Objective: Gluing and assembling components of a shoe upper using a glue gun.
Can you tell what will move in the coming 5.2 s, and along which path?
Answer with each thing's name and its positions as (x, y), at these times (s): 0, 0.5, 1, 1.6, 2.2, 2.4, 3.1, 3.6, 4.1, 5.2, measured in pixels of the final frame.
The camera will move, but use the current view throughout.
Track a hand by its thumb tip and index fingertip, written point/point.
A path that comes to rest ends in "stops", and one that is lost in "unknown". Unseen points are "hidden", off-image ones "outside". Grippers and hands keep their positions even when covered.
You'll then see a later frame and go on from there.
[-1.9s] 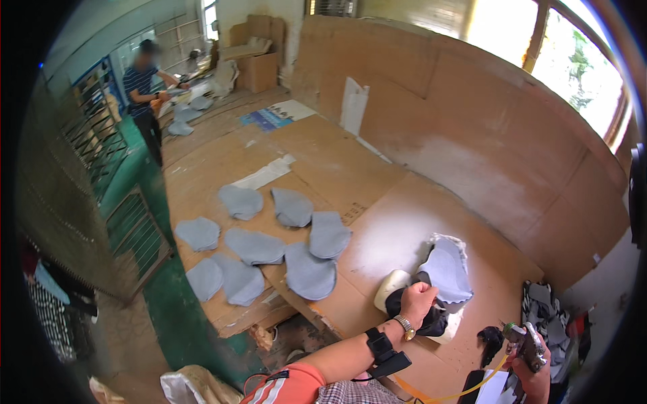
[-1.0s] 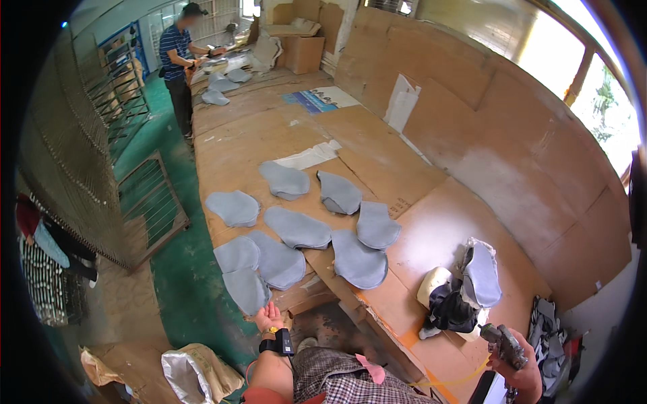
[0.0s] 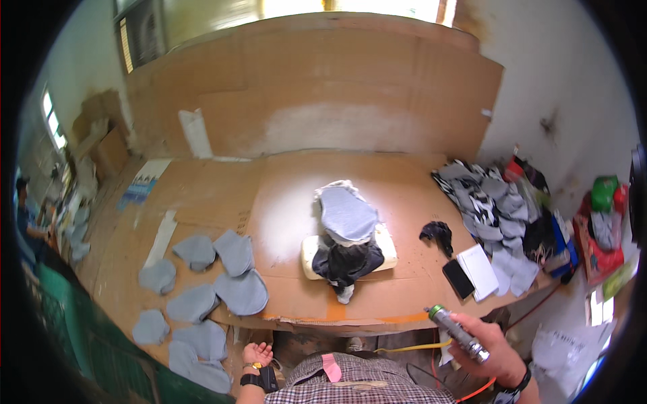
metal glue spray gun: (458, 333) (524, 295) (511, 253) (381, 234) (389, 275) (391, 261) (496, 190) (493, 186) (407, 246) (229, 325)
grey fabric shoe upper: (348, 214) (348, 214) (348, 214) (348, 214) (348, 214) (348, 214) (348, 214) (347, 212) (280, 249) (160, 351)
left hand: (253, 343)/(258, 342) (246, 325)/(250, 328) (275, 332)/(279, 336) (288, 335)/(287, 340) (292, 330)/(293, 333) (294, 328)/(294, 329) (344, 268)/(343, 266) (345, 238)/(346, 242) (255, 261)/(258, 260) (168, 355)/(175, 354)
right hand: (451, 354)/(454, 315) (499, 328)/(505, 285) (502, 300)/(493, 252) (414, 291)/(396, 233) (430, 331)/(417, 271) (425, 310)/(410, 253) (504, 222)/(483, 193) (492, 207)/(480, 182) (415, 266)/(396, 253) (253, 334)/(238, 319)

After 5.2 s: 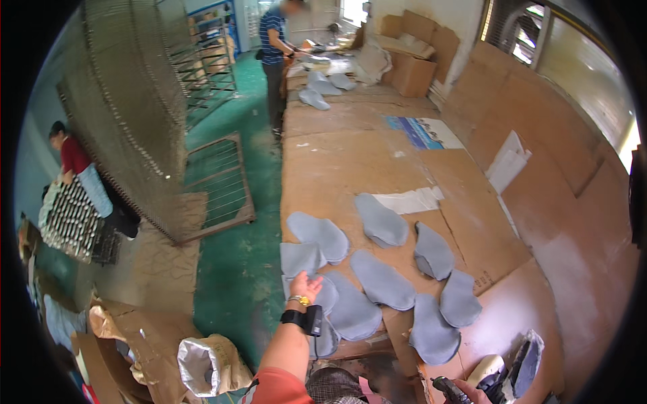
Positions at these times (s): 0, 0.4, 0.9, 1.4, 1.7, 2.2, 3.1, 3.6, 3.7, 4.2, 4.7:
metal glue spray gun: (452, 392) outside hidden hidden outside outside stops
stack of grey shoe uppers: hidden hidden hidden hidden hidden hidden hidden (540, 380) (532, 381) (530, 379) (528, 375)
left hand: (302, 270)/(305, 273) (337, 304)/(342, 312) (454, 359)/(452, 368) (465, 386)/(465, 386) (466, 385)/(458, 392) (495, 383)/(490, 390) (535, 387)/(536, 390) (513, 370)/(516, 368) (500, 376)/(505, 370) (524, 348)/(518, 348) (519, 341)/(529, 328)

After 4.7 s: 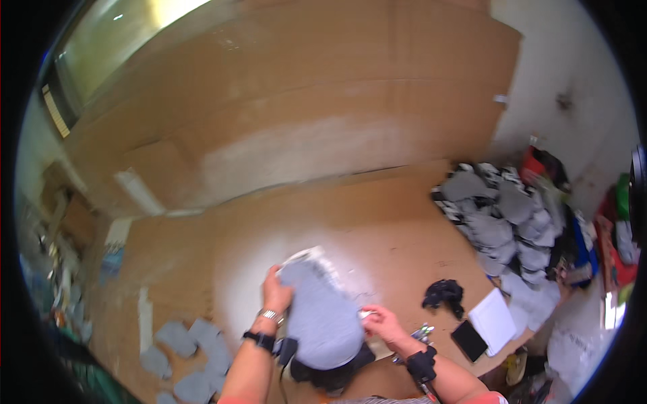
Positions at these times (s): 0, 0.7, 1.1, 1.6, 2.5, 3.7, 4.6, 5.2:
stack of grey shoe uppers: (321, 318) (316, 304) stops
stack of grey shoe uppers: hidden (480, 233) (483, 236) (480, 246) (487, 205) (317, 343) (327, 314) (332, 313)
left hand: (288, 286)/(278, 266) (210, 322)/(205, 317) (217, 326)/(207, 316) (211, 356)/(201, 347) (216, 380)/(207, 372) (282, 388)/(283, 346) (296, 349)/(293, 336) (292, 311)/(292, 313)
right hand: (363, 321)/(361, 309) (484, 219)/(485, 215) (488, 238)/(489, 233) (480, 245)/(485, 241) (508, 210)/(507, 217) (360, 331)/(342, 316) (366, 319)/(369, 304) (336, 283)/(340, 278)

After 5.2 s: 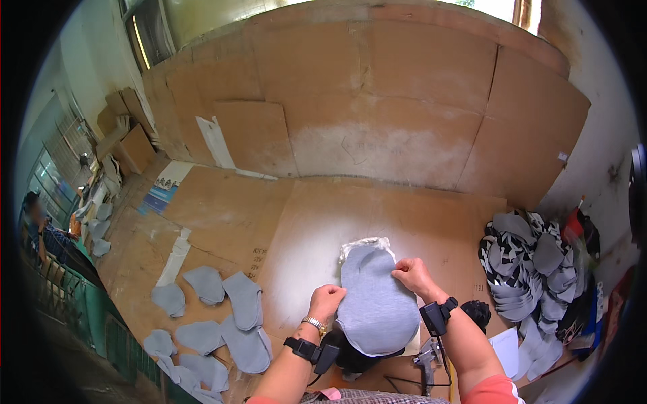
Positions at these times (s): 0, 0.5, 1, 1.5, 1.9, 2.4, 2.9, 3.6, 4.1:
stack of grey shoe uppers: (385, 288) (385, 288) (385, 288) (385, 288) (385, 288) (385, 288) (370, 308) stops
stack of grey shoe uppers: (376, 302) (377, 300) (372, 302) (362, 307) (373, 304) (346, 305) (347, 279) (348, 284) (361, 268)
left hand: (344, 288)/(342, 291) (350, 283)/(351, 281) (337, 308)/(330, 298) (319, 296)/(333, 298) (317, 311)/(333, 289) (302, 286)/(318, 277) (321, 271)/(330, 262) (320, 292)/(330, 281) (318, 256)/(335, 243)
right hand: (393, 273)/(396, 271) (381, 261)/(382, 260) (403, 287)/(407, 276) (392, 294)/(394, 278) (429, 284)/(409, 284) (394, 324)/(389, 330) (390, 308)/(396, 314) (394, 320)/(399, 318) (399, 324)/(398, 322)

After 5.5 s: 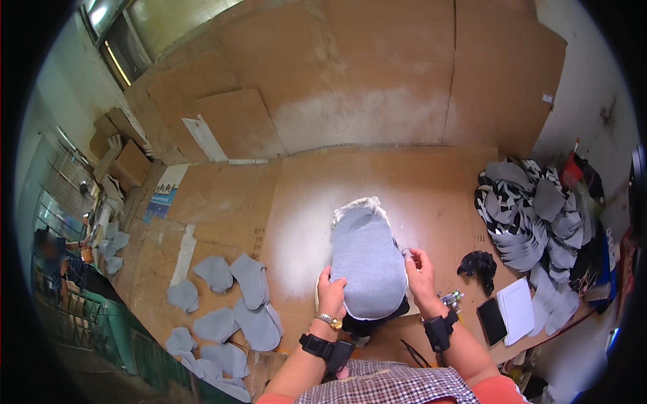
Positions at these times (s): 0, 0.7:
left hand: (344, 279)/(333, 264) (353, 261)/(342, 247)
right hand: (405, 260)/(409, 252) (380, 223)/(371, 205)

